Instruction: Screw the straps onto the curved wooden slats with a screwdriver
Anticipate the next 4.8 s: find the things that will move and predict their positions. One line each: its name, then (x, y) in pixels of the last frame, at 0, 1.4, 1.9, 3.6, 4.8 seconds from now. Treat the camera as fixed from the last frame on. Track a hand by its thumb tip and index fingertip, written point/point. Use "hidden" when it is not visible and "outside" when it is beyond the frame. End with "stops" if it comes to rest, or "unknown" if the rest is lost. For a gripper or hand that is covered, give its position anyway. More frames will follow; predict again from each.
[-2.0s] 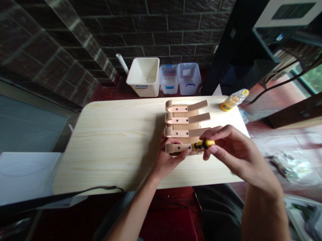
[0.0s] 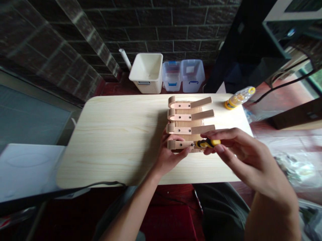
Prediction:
right hand: (214, 153)/(208, 141) (214, 153)/(212, 143) (214, 152)/(214, 145) (213, 149)/(214, 143) (214, 147)/(213, 141)

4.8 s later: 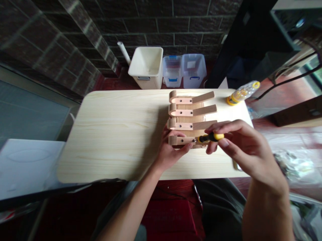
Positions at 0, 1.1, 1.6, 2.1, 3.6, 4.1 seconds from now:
right hand: (218, 142)/(218, 135) (219, 142)/(218, 139) (220, 144)/(221, 140) (219, 145)/(216, 141) (217, 145)/(228, 139) (219, 145)/(225, 139)

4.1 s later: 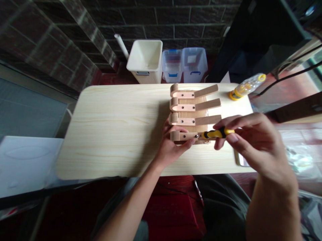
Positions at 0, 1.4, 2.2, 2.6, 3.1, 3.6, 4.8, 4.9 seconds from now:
right hand: (226, 140)/(233, 133) (225, 138)/(234, 131) (228, 139)/(231, 132) (229, 137)/(227, 130) (228, 137)/(225, 128) (228, 140)/(226, 133) stops

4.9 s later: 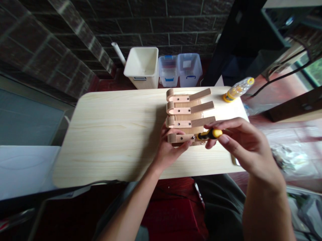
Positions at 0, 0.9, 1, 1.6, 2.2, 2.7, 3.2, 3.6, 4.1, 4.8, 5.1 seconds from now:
right hand: (217, 140)/(216, 131) (218, 141)/(222, 132) (220, 139)/(222, 131) (219, 138)/(217, 132) (213, 140)/(211, 133) (214, 143)/(215, 138) (215, 141)/(217, 135) (215, 143)/(216, 137) (218, 138)/(224, 134) (218, 141)/(222, 135) (218, 141)/(221, 136)

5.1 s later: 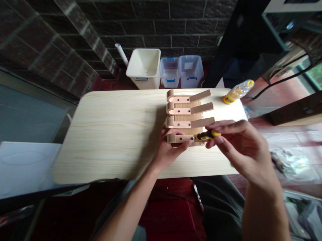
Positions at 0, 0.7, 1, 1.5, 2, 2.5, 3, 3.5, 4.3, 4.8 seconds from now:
right hand: (215, 141)/(219, 136) (214, 139)/(219, 135) (216, 139)/(216, 132) (217, 140)/(218, 134) (214, 140)/(213, 132) (216, 140)/(216, 133) (219, 140)/(219, 133) (217, 141)/(214, 135) (218, 140)/(214, 131) (216, 140)/(212, 131)

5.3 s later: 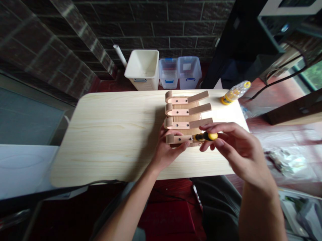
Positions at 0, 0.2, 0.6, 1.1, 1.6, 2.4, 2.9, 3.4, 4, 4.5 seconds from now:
right hand: (212, 142)/(209, 136) (212, 142)/(211, 135) (212, 144)/(209, 134) (212, 143)/(210, 134) (207, 145)/(206, 135) (211, 142)/(211, 134) (213, 141)/(213, 135) (214, 141)/(215, 137) (215, 140)/(212, 135) (215, 140)/(215, 134)

